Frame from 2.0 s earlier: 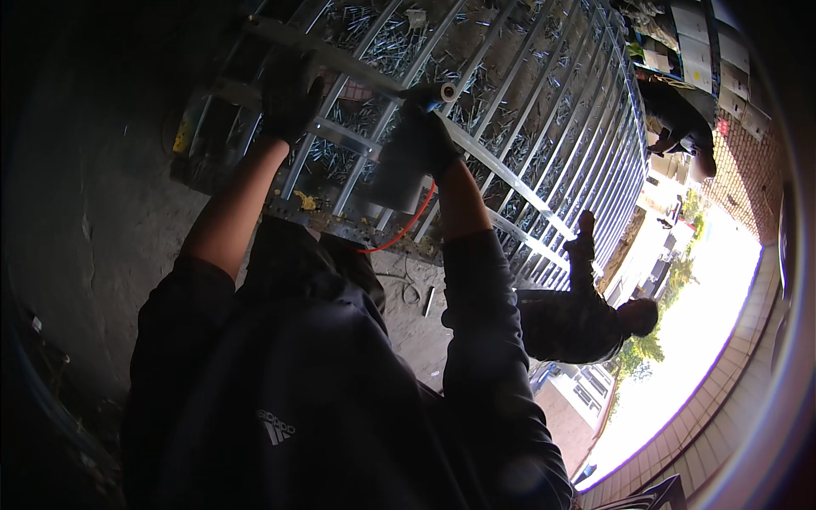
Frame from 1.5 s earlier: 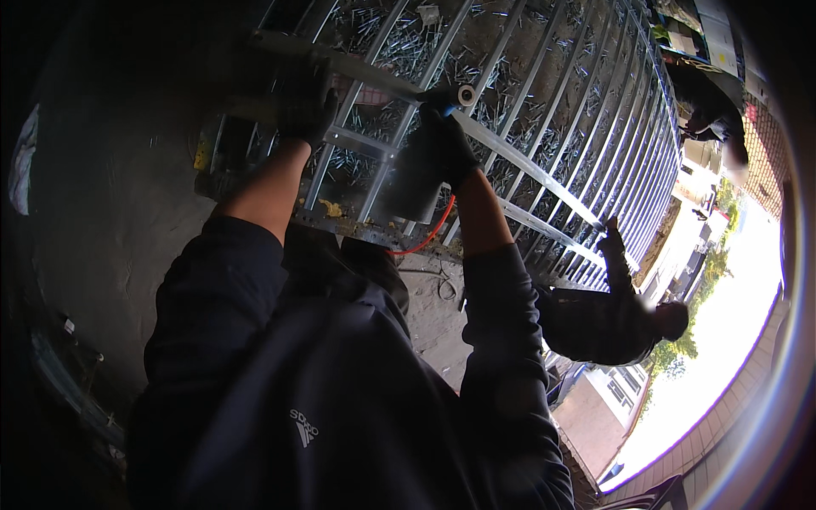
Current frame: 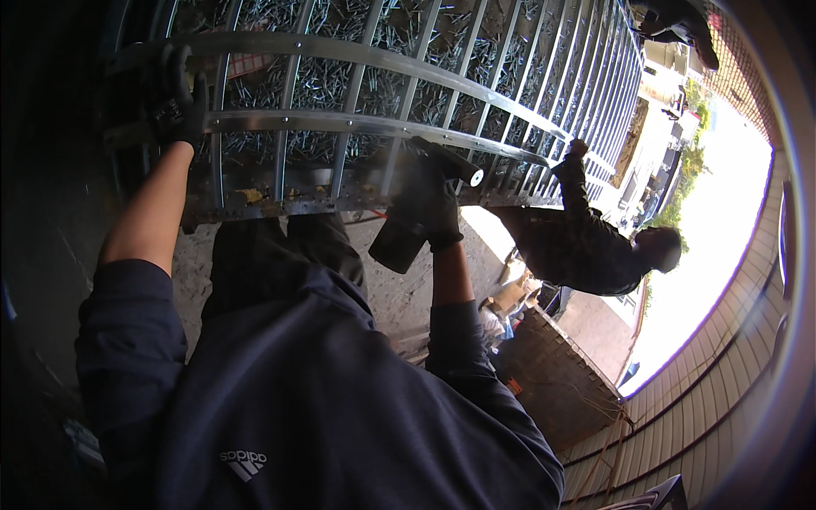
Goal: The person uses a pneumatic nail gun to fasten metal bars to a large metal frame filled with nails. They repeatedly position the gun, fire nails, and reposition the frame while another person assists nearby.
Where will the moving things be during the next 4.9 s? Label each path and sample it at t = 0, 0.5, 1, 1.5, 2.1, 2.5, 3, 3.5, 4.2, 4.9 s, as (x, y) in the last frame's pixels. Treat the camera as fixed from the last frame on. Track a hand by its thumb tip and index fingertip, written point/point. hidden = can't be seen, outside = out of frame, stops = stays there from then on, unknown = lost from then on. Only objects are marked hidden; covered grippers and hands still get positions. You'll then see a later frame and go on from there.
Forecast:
pneumatic rivet gun: (421, 201) (421, 196) (421, 183) (418, 177) (464, 232) (493, 217) (486, 186) (480, 183) (470, 185) (501, 200)
left hand: (200, 69)/(188, 41) (200, 68)/(188, 40) (199, 68)/(187, 40) (201, 64)/(187, 39) (313, 64)/(300, 39) (304, 68)/(296, 41) (303, 70)/(302, 40) (308, 70)/(303, 41) (314, 65)/(307, 38) (312, 64)/(294, 38)
right hand: (408, 187)/(422, 156) (408, 181)/(418, 155) (417, 149)/(410, 149) (409, 141)/(408, 143) (444, 225)/(440, 201) (480, 229)/(476, 204) (469, 195)/(465, 167) (463, 184)/(459, 157) (450, 169)/(448, 141) (495, 189)/(491, 179)

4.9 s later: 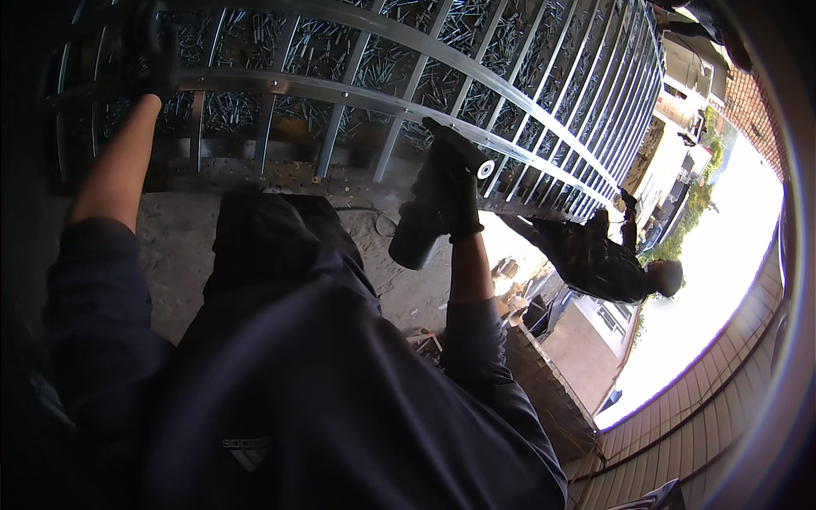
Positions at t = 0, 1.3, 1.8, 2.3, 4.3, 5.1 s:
pneumatic rivet gun: (436, 194) (428, 172) (448, 199) (483, 195) (444, 210) (476, 198)
left hand: (178, 20)/outside (181, 19)/outside (314, 33)/(308, 4) (314, 30)/(306, 3) (404, 52)/(398, 35) (408, 53)/(401, 35)
right hand: (426, 175)/(426, 162) (408, 156)/(409, 139) (430, 175)/(419, 161) (465, 202)/(467, 170) (448, 214)/(450, 197) (478, 198)/(484, 181)

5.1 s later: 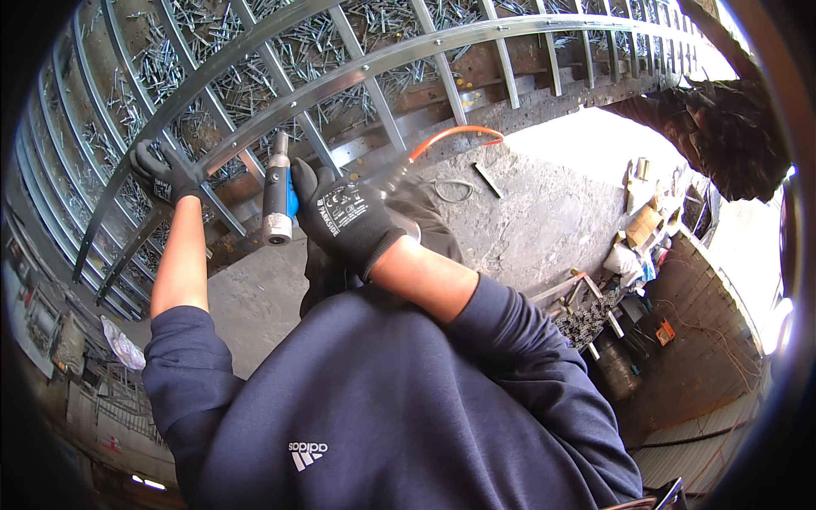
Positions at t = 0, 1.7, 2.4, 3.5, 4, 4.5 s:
pneumatic rivet gun: (306, 201) (345, 154) (483, 168) (440, 126) (423, 125) (428, 116)
right hand: (314, 197)/(312, 166) (313, 125)/(313, 114) (427, 142)/(426, 115) (406, 86)/(406, 96) (379, 94)/(376, 83) (377, 95)/(376, 78)

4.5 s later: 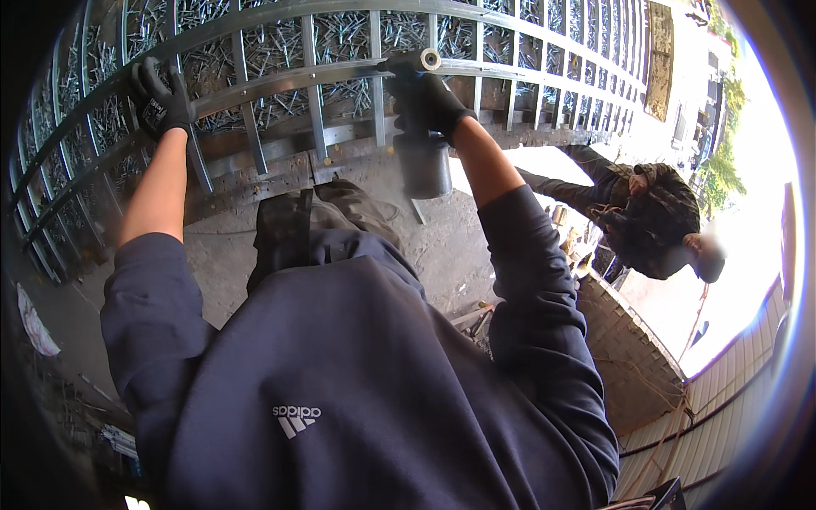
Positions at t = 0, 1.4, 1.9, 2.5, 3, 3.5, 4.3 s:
pneumatic rivet gun: (418, 119) (480, 124) (461, 116) (459, 117) (503, 145) (519, 126) (513, 121)
left hand: (175, 63)/(151, 54) (310, 23)/outside (308, 24)/(294, 0) (308, 25)/(295, 1) (352, 20)/outside (352, 21)/outside unknown
right hand: (385, 90)/(384, 77) (460, 123)/(454, 96) (435, 99)/(432, 81) (439, 83)/(439, 85) (486, 114)/(480, 118) (509, 96)/(502, 100) (501, 89)/(493, 82)

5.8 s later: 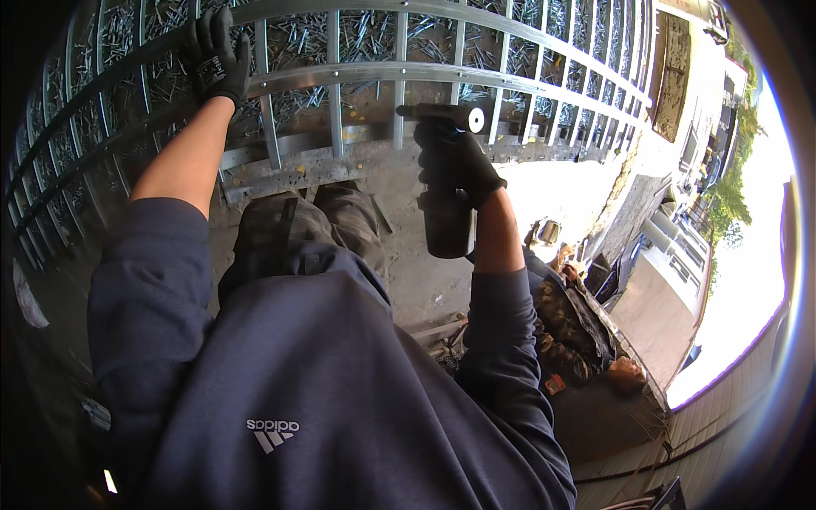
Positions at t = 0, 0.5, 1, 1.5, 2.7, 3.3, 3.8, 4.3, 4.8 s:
pneumatic rivet gun: (446, 176) (486, 125) (473, 54) (464, 40) (520, 128) (507, 137) (501, 134) (491, 130) (486, 123)
right hand: (422, 132)/(417, 134) (461, 98)/(457, 89) (443, 37)/(437, 24) (417, 16)/(408, 7) (496, 95)/(483, 86) (484, 117)/(481, 107) (479, 131)/(477, 106) (470, 99)/(461, 82) (462, 94)/(460, 82)

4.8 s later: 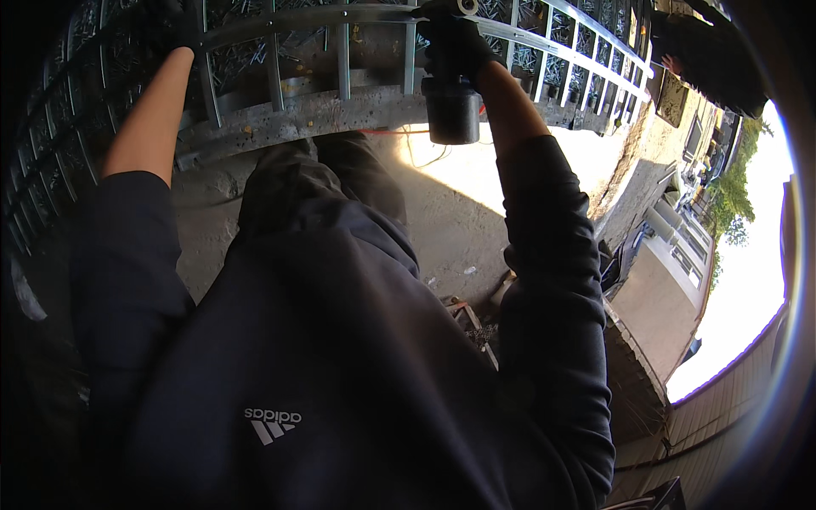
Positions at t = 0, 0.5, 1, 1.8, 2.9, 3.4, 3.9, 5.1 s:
pneumatic rivet gun: (449, 66) (491, 163) (512, 87) (499, 82) (536, 130) (550, 97) (549, 92) (544, 109)
right hand: (416, 34)/(416, 24) (463, 132)/(455, 109) (492, 60)/(490, 49) (473, 72)/(466, 45) (507, 112)/(503, 103) (539, 69)/(536, 63) (538, 63)/(533, 56) (535, 76)/(531, 77)

